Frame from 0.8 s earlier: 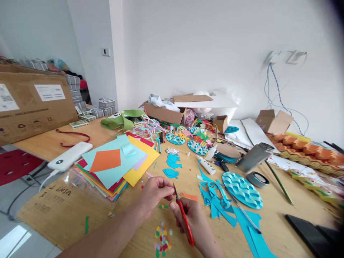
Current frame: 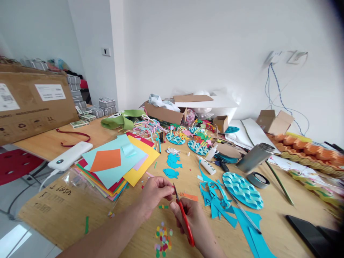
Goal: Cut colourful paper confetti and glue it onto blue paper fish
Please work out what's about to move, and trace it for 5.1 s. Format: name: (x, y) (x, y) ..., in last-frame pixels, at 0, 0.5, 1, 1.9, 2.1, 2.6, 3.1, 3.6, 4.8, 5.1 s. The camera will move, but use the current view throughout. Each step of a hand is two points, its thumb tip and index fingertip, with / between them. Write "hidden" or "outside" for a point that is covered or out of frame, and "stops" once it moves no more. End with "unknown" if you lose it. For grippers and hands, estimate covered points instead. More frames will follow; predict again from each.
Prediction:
red-handled scissors: (183, 214) (183, 215) (183, 214) (184, 214) (185, 214) (185, 215) (184, 214) (185, 214) (192, 209) (196, 206)
small red paper piece: (174, 189) (173, 188) (173, 187) (174, 189) (175, 189) (174, 189) (174, 189) (175, 190) (177, 198) (175, 201)
left hand: (175, 189)/(173, 190) (175, 188)/(173, 190) (175, 188)/(173, 190) (176, 190)/(174, 191) (176, 189)/(174, 191) (176, 190)/(174, 192) (175, 188)/(174, 189) (174, 191)/(174, 193) (177, 200)/(176, 203) (174, 202)/(173, 204)
right hand: (167, 203)/(179, 216) (167, 202)/(178, 216) (166, 202)/(178, 216) (168, 201)/(177, 217) (168, 200)/(177, 217) (167, 201)/(177, 218) (167, 203)/(177, 218) (167, 202)/(176, 217) (175, 195)/(181, 201) (180, 191)/(187, 197)

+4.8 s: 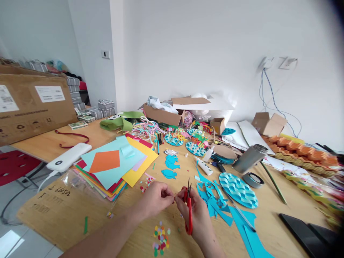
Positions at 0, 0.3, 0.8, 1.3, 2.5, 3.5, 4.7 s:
red-handled scissors: (189, 208) (193, 205) (200, 198) (202, 198) (200, 202) (195, 202) (195, 201)
small red paper piece: (175, 197) (173, 200) (156, 228) hidden hidden hidden hidden
left hand: (175, 199)/(174, 202) (172, 201)/(171, 203) (153, 229)/(154, 231) (150, 223)/(151, 223) (156, 173)/(158, 172) (163, 181)/(169, 179) (149, 200)/(162, 201)
right hand: (173, 194)/(179, 201) (178, 190)/(184, 196) (188, 187)/(192, 188) (187, 187)/(192, 189) (193, 186)/(193, 193) (191, 192)/(190, 194) (189, 188)/(191, 194)

